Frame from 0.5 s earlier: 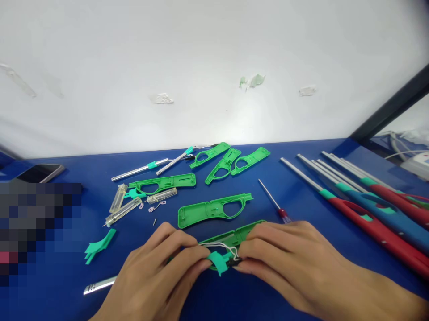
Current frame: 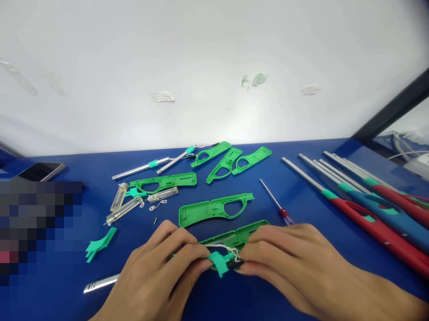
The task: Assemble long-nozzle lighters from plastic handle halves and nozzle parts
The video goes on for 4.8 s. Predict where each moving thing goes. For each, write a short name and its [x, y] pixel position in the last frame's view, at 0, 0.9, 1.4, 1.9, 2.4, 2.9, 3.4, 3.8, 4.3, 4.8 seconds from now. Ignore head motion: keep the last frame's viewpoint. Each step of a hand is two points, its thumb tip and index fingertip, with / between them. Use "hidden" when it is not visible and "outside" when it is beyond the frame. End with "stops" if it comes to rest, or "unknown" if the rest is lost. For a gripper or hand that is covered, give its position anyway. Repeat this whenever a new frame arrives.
metal nozzle with teal collar and wires: [166, 261] [166, 265] [164, 265] [168, 259] [168, 255] [169, 254] [172, 254] stops
teal plastic trigger: [220, 262] [221, 267] [220, 267] [220, 259] [219, 253] [219, 250] [222, 249] [223, 248] [225, 249] [226, 250]
left hand: [198, 251]/[211, 261] [199, 252]/[210, 265] [198, 254]/[209, 265] [198, 248]/[209, 253] [186, 241]/[211, 242] [190, 239]/[211, 242] [182, 243]/[216, 243] [193, 243]/[213, 240] [190, 247]/[217, 245] [201, 259]/[224, 244]
right hand: [250, 266]/[242, 264] [247, 271]/[245, 271] [248, 270]/[247, 273] [241, 260]/[242, 264] [240, 257]/[233, 254] [245, 254]/[232, 253] [251, 253]/[235, 253] [254, 253]/[237, 252] [251, 253]/[237, 257] [250, 250]/[250, 269]

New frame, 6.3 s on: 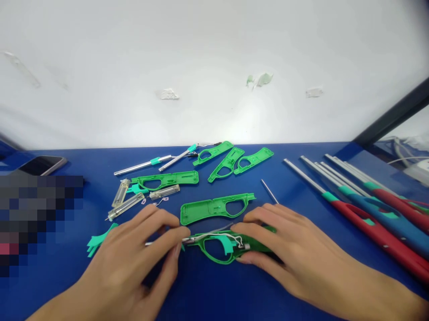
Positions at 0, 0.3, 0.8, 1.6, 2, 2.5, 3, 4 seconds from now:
metal nozzle with teal collar and wires: [178, 242] [182, 240] [182, 239] [187, 236] [186, 237] [182, 242] stops
left hand: [171, 242]/[192, 237] [179, 240]/[188, 242] [181, 235]/[191, 240] [181, 234]/[200, 237] [181, 238]/[204, 228] [189, 241]/[215, 233] [188, 243]/[218, 238] [187, 243]/[221, 233]
right hand: [242, 254]/[231, 234] [245, 251]/[232, 233] [245, 249]/[233, 233] [246, 249]/[221, 229] [249, 254]/[228, 222] [246, 262]/[229, 233] [247, 257]/[224, 234] [250, 262]/[226, 240]

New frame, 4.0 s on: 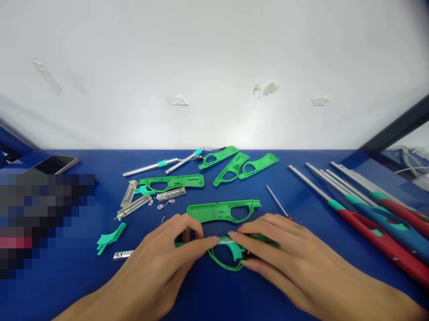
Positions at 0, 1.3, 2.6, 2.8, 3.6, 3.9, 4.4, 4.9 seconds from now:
green plastic handle half: [246, 250] [245, 249] [248, 258] [249, 258] [247, 252] stops
left hand: [193, 246]/[227, 236] [191, 248]/[225, 237] [192, 246]/[220, 251] [193, 247]/[221, 251] [198, 245]/[209, 254] [201, 245]/[213, 249] [195, 240]/[203, 248] [195, 238]/[207, 249]
right hand: [257, 267]/[232, 245] [257, 264]/[233, 256] [252, 272]/[246, 259] [254, 283]/[246, 258] [254, 263]/[247, 256] [262, 266]/[244, 251] [260, 263]/[242, 251] [260, 261]/[243, 252]

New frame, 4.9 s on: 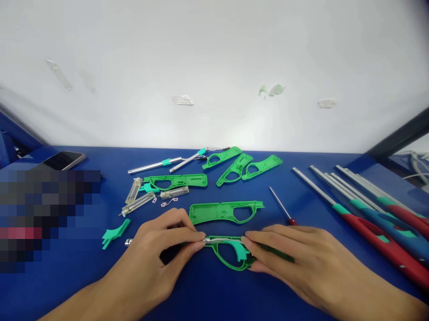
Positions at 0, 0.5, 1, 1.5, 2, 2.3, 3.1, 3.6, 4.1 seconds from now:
left hand: [197, 236]/[210, 247] [197, 236]/[211, 247] [194, 236]/[207, 241] [192, 235]/[209, 244] [193, 234]/[204, 247] [194, 236]/[205, 248] [193, 237]/[207, 232] [161, 192]/[168, 190] [164, 192]/[167, 191]
right hand: [263, 261]/[246, 251] [260, 263]/[244, 253] [260, 262]/[245, 254] [258, 261]/[248, 253] [256, 262]/[245, 252] [258, 266]/[246, 254] [262, 266]/[244, 238] [266, 254]/[249, 244] [266, 250]/[250, 246]

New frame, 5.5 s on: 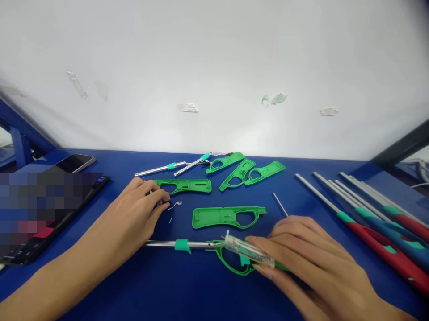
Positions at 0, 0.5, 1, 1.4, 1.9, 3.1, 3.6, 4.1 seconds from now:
clear plastic fuel tank: [249, 251] [259, 239] [246, 263] [244, 270] [245, 267] [240, 283] [237, 280] [295, 224]
small metal valve lever: [165, 204] [175, 200] [215, 252] [218, 267] [220, 270] [212, 286] [214, 281] [274, 217]
left hand: [167, 202]/[169, 205] [174, 204]/[175, 204] [210, 248]/[211, 257] [223, 261]/[218, 270] [229, 265]/[220, 271] [227, 273]/[185, 270] [229, 274]/[181, 270] unknown
right hand: [266, 259]/[252, 247] [280, 257]/[262, 231] [268, 261]/[246, 246] [266, 261]/[243, 251] [275, 256]/[247, 252] outside/[240, 284] [280, 314]/[235, 280] [305, 230]/[284, 218]

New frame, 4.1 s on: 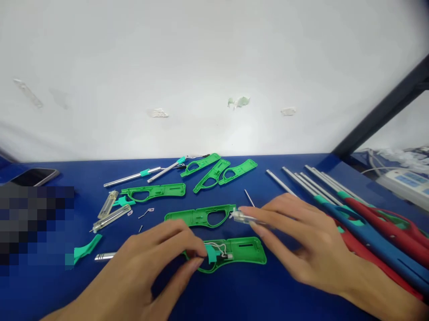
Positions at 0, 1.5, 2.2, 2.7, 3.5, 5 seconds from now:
metal nozzle with teal collar and wires: hidden [168, 261] [162, 260] [159, 259] stops
clear plastic fuel tank: [252, 219] [245, 249] [244, 252] [244, 252] [244, 250] [239, 239]
small metal valve lever: [233, 215] [233, 248] hidden hidden hidden [224, 239]
right hand: [260, 224]/[241, 215] [253, 245]/[249, 257] [252, 249]/[246, 259] [250, 248]/[235, 247] [251, 247]/[234, 246] [239, 236]/[227, 235]

